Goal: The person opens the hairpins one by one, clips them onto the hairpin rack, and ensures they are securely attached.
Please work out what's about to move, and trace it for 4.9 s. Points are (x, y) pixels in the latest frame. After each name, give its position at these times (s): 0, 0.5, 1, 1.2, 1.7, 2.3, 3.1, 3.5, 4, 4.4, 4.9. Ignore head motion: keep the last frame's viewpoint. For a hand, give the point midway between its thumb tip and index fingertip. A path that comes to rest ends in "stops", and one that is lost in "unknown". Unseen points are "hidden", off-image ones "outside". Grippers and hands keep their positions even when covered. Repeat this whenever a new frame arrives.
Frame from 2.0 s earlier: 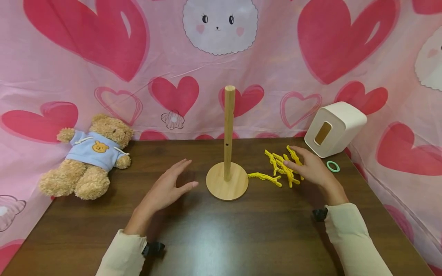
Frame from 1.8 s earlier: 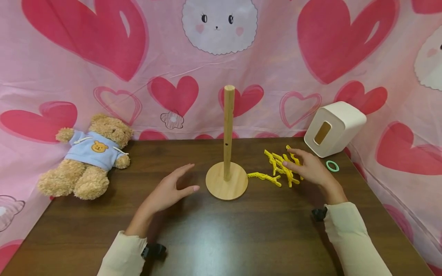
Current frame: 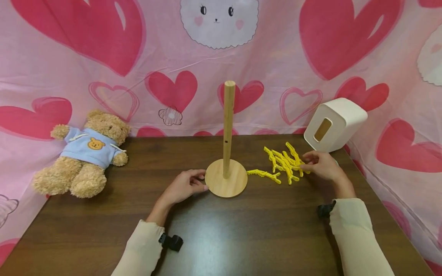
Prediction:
yellow hair clip: (294, 153) (294, 153) (294, 154) (292, 154) (291, 153) (294, 143) (281, 133) (275, 130) (267, 125) (263, 117) (257, 109)
right hand: (303, 162) (306, 166) (302, 165) (303, 164) (305, 158) (311, 145) (297, 137) (292, 133) (285, 128) (283, 120) (278, 113)

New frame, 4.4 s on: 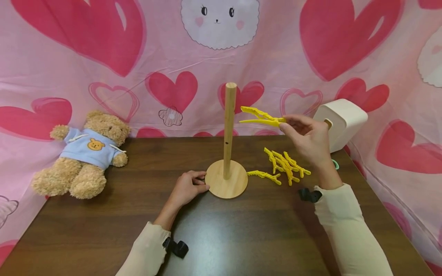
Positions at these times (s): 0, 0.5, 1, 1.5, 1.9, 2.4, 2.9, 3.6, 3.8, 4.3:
yellow hair clip: (263, 118) (258, 110) (261, 103) (254, 100) (244, 96) (240, 92) stops
right hand: (283, 121) (279, 114) (284, 105) (277, 104) (269, 99) (264, 92) (258, 94) (259, 90) (260, 88) (265, 91)

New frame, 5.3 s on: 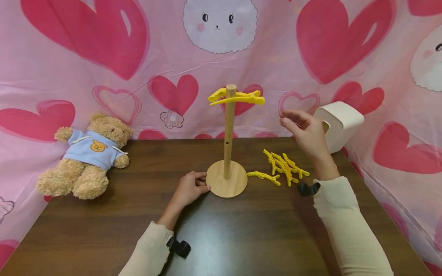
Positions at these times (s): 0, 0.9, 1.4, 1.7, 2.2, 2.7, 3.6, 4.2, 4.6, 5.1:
yellow hair clip: (293, 165) (293, 165) (293, 165) (293, 165) (293, 165) (294, 159) (293, 144) (288, 136) (284, 132) (279, 129)
right hand: (284, 116) (295, 145) (298, 154) (300, 161) (302, 168) (301, 171) (301, 154) (300, 144) (299, 140) (295, 134)

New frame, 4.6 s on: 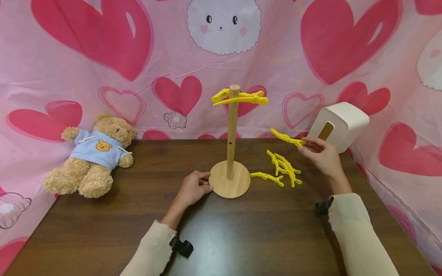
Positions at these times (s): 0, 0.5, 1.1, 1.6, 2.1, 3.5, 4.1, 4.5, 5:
yellow hair clip: (287, 138) (280, 136) (275, 134) (270, 130) (265, 125) (240, 116) (241, 120) stops
right hand: (303, 144) (299, 138) (294, 135) (290, 128) (284, 123) (262, 113) (263, 116) (258, 119) (257, 120)

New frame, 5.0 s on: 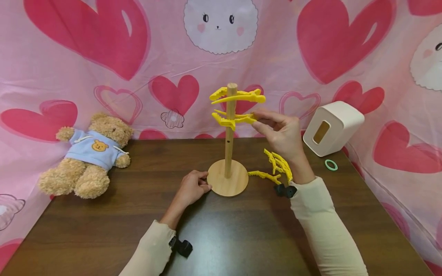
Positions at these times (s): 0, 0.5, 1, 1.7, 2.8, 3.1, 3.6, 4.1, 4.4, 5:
yellow hair clip: (271, 158) (271, 158) (271, 158) (271, 158) (271, 158) (271, 158) (270, 157) (269, 157) (269, 157) (267, 150)
right hand: (254, 119) (254, 117) (264, 116) (281, 135) (278, 161) (277, 165) (274, 165) (273, 167) (273, 170) (274, 161)

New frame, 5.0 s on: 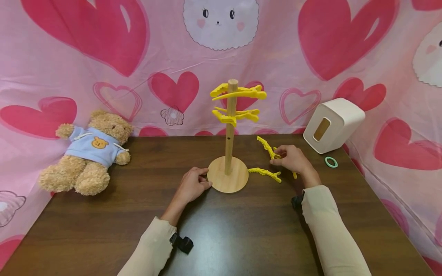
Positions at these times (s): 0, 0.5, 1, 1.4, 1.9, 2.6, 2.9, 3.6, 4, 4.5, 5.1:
yellow hair clip: (267, 147) (265, 140) (260, 136) (258, 136) (255, 135) (251, 134) (248, 134) (237, 133) (234, 131) stops
right hand: (274, 158) (272, 151) (271, 144) (271, 141) (270, 139) (266, 138) (264, 137) (252, 136) (249, 134) (249, 133) (251, 131)

